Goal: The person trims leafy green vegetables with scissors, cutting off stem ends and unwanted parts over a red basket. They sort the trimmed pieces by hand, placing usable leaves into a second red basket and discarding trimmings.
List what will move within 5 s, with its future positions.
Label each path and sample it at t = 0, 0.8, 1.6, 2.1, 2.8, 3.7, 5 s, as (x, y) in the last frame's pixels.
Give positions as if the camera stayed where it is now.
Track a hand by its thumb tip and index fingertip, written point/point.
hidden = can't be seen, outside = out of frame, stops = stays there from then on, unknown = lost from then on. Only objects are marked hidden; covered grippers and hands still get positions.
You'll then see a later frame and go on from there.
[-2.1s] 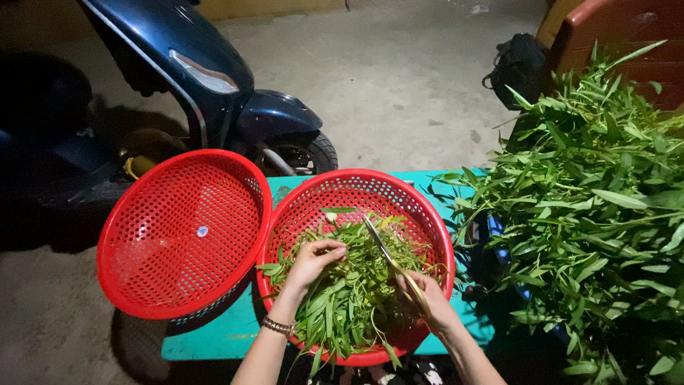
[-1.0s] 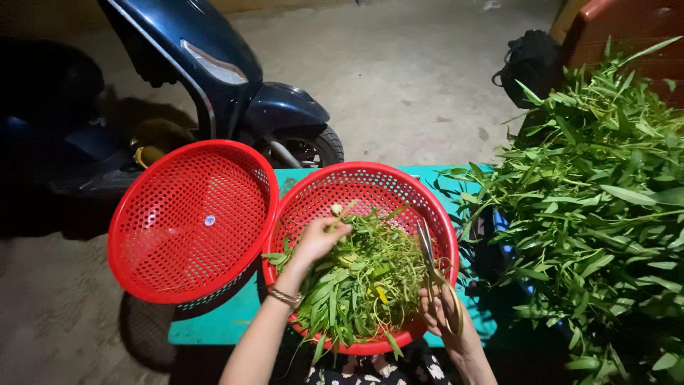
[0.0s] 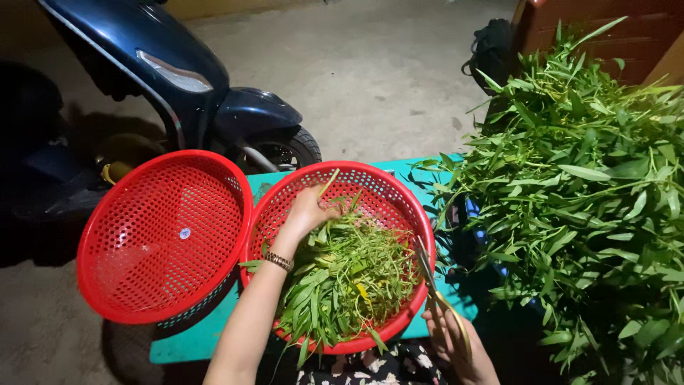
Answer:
gold-handled scissors: (436, 295) (437, 305) (432, 325) (421, 318) (369, 271) (365, 248) (384, 274)
long curved green stem: hidden hidden hidden hidden (307, 249) (330, 209) (325, 244)
left hand: (338, 216)/(330, 198) (366, 209)/(360, 213) (356, 271)/(351, 265) (340, 269)/(339, 264) (318, 259)/(322, 258) (336, 223)/(334, 217) (332, 230)/(335, 245)
right hand: (450, 308)/(425, 314) (448, 324)/(426, 327) (444, 343)/(428, 346) (433, 336)/(417, 340) (377, 278)/(368, 291) (385, 254)/(359, 274) (399, 285)/(375, 296)

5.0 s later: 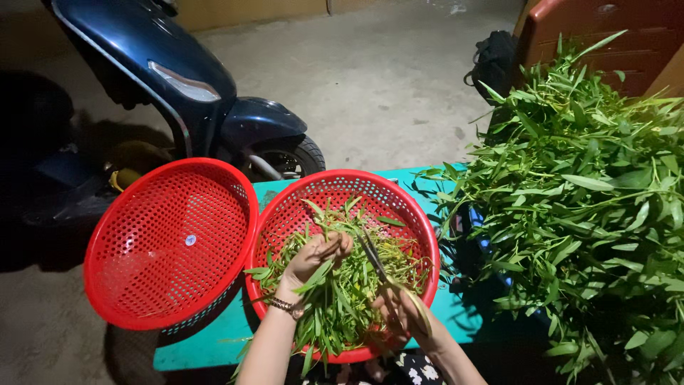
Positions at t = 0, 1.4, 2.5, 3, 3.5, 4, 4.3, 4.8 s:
gold-handled scissors: (388, 282) (432, 250) (422, 298) (389, 298) (397, 318) (398, 316) (415, 313) (401, 326)
long curved green stem: (329, 251) (325, 195) (209, 259) stops
sprig with white flower bud: hidden hidden hidden (338, 196) (318, 217) stops
left hand: (336, 237)/(339, 253) (324, 196)/(329, 196) (343, 211)/(352, 211) (342, 218)/(339, 215) (363, 269)/(360, 267) (362, 272)/(360, 271) (333, 237)/(333, 231) (372, 281)/(363, 265)
right hand: (403, 294)/(379, 304) (427, 260)/(427, 267) (420, 310)/(414, 312) (402, 314)/(378, 324) (413, 331)/(390, 349) (407, 329)/(390, 343) (428, 326)/(405, 337) (415, 340)/(394, 355)

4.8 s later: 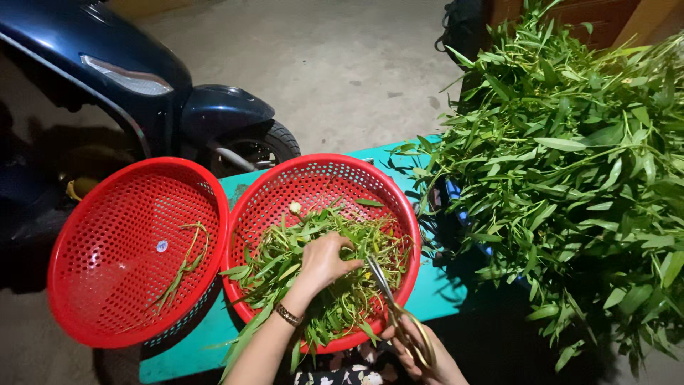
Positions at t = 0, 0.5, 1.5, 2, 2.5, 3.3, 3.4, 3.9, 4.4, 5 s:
gold-handled scissors: (392, 306) (388, 294) (422, 292) (398, 274) (376, 226) (372, 243) (371, 243) (365, 240) (409, 230) (409, 252)
short thin stem piece: hidden hidden hidden (355, 223) (335, 199) (322, 201) (321, 202) (322, 209) (247, 200) (143, 257)
left hand: (359, 265)/(348, 251) (347, 258)/(345, 252) (347, 231)/(349, 226) (355, 228)/(358, 222) (332, 198)/(334, 194) (315, 215)/(319, 204) (316, 214)/(317, 206) (319, 217)/(321, 206) (248, 207)/(246, 200) (272, 210)/(272, 202)
right hand: (406, 318)/(388, 335) (403, 302)/(383, 321) (440, 306)/(413, 318) (410, 285)/(392, 302) (380, 241)/(376, 253) (370, 258)/(377, 269) (371, 260)/(370, 267) (368, 265)/(385, 250) (404, 251)/(410, 251) (409, 270)/(407, 275)

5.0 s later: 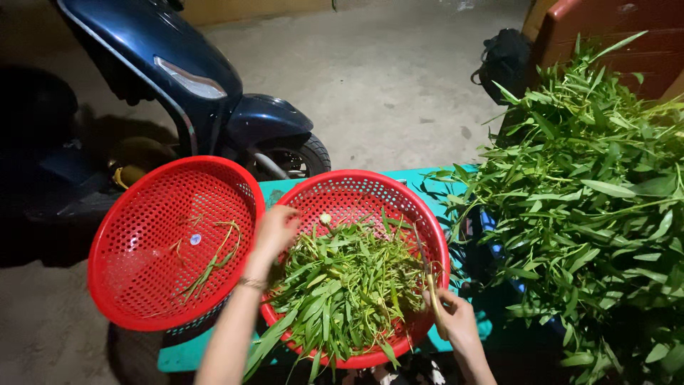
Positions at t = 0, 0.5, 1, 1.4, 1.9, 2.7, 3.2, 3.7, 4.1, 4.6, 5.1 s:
gold-handled scissors: (430, 278) (424, 301) (405, 293) (415, 289) (417, 290) (419, 302) (412, 300) (410, 304) (422, 303) stops
small bunch of stem trimmings: hidden hidden hidden hidden hidden hidden (372, 233) (381, 249) (357, 243) (377, 224) (388, 230)
left hand: (301, 217)/(301, 209) (359, 210)/(353, 211) (370, 240)/(368, 240) (372, 239)/(370, 237) (221, 210)/(216, 198) (368, 222)/(369, 223) (359, 235)/(362, 236) (372, 257)/(372, 257) (360, 249)/(360, 248) (375, 212)/(388, 216) (396, 236)/(395, 232)
right hand: (427, 296)/(425, 302) (418, 319)/(417, 316) (412, 310)/(395, 315) (415, 304)/(401, 313) (437, 303)/(404, 313) (435, 319)/(410, 325) (428, 318)/(400, 322) (415, 320)/(399, 330) (427, 316)/(409, 327) (431, 319)/(411, 330) (427, 308)/(411, 321)

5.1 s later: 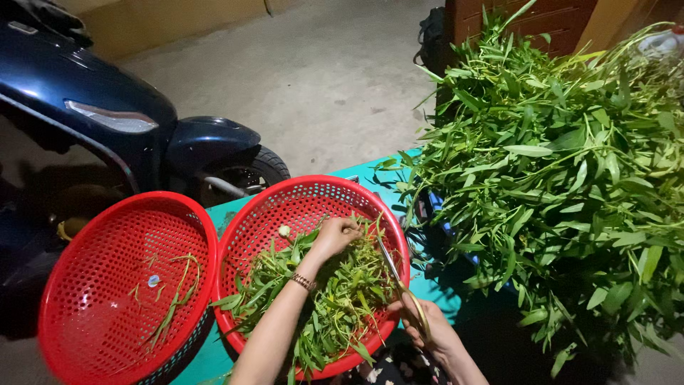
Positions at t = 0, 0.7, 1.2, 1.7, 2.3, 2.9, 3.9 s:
gold-handled scissors: (402, 287) (403, 269) (406, 278) (415, 290) (406, 319) (406, 311) (390, 339)
small bunch of stem trimmings: (351, 228) (334, 225) (197, 236) (137, 293) stops
handful of leaf and stem bits: hidden hidden hidden hidden hidden (349, 251) (345, 281)
left hand: (363, 232)/(361, 228) (341, 223)/(346, 222) (212, 237)/(213, 230) (245, 246)/(233, 227) (366, 274)/(365, 269) (357, 257)/(357, 254) (345, 290)/(349, 279)
right hand: (406, 295)/(394, 311) (405, 277)/(390, 291) (413, 291)/(397, 303) (421, 305)/(407, 317) (424, 329)/(399, 351) (414, 322)/(398, 340) (409, 353)/(385, 373)

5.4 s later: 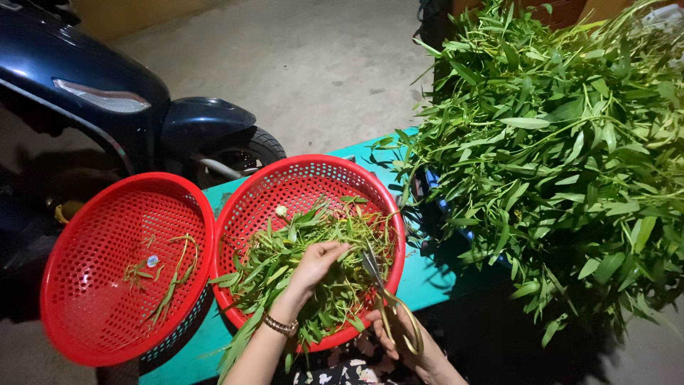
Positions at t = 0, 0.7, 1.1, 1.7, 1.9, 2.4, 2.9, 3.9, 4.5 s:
gold-handled scissors: (384, 295) (385, 279) (395, 286) (388, 273) (387, 271) (384, 270) (395, 269) (401, 280) (411, 298)
handful of leaf and stem bits: (342, 252) (329, 250) (338, 251) (343, 241) (339, 238) (341, 238) (328, 232) (156, 282) (158, 290)
left hand: (346, 247)/(349, 255) (354, 250)/(350, 239) (355, 252)/(355, 251) (352, 245)/(353, 248) (349, 240)/(351, 241) (350, 240)/(353, 242) (336, 230)/(343, 231) (167, 260)/(112, 256) (332, 284)/(321, 288)
right hand: (402, 306)/(373, 316) (393, 289)/(373, 304) (407, 296)/(385, 310) (384, 297)/(388, 285) (383, 295)/(388, 284) (386, 286)/(387, 279) (396, 280)/(386, 287) (407, 296)/(394, 305) (419, 317)/(406, 323)

